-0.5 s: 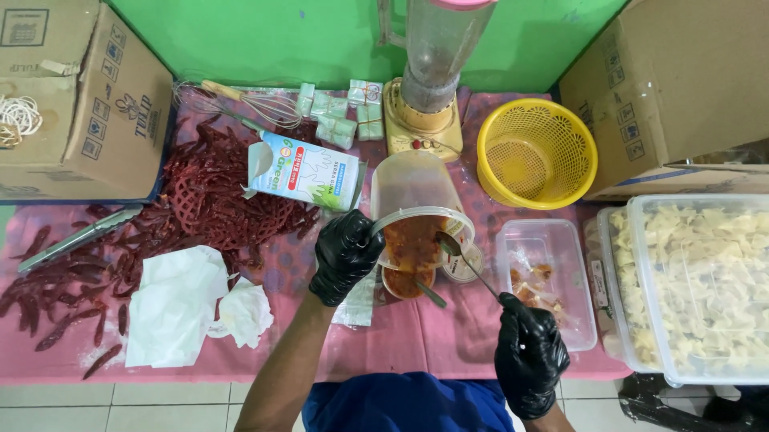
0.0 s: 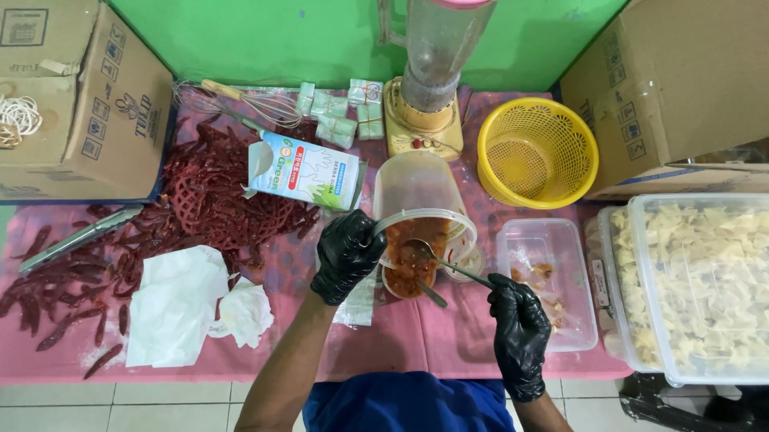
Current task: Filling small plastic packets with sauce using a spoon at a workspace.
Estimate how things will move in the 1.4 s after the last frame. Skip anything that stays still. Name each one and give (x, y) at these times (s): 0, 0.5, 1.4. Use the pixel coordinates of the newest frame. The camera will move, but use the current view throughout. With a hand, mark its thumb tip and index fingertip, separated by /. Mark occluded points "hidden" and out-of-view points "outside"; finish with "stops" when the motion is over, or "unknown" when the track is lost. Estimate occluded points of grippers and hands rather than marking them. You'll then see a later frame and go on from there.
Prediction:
long metal spoon: (449, 266) (452, 285) (445, 253)
right hand: (507, 292)/(493, 280) (514, 315)/(500, 304) (498, 273)/(484, 260)

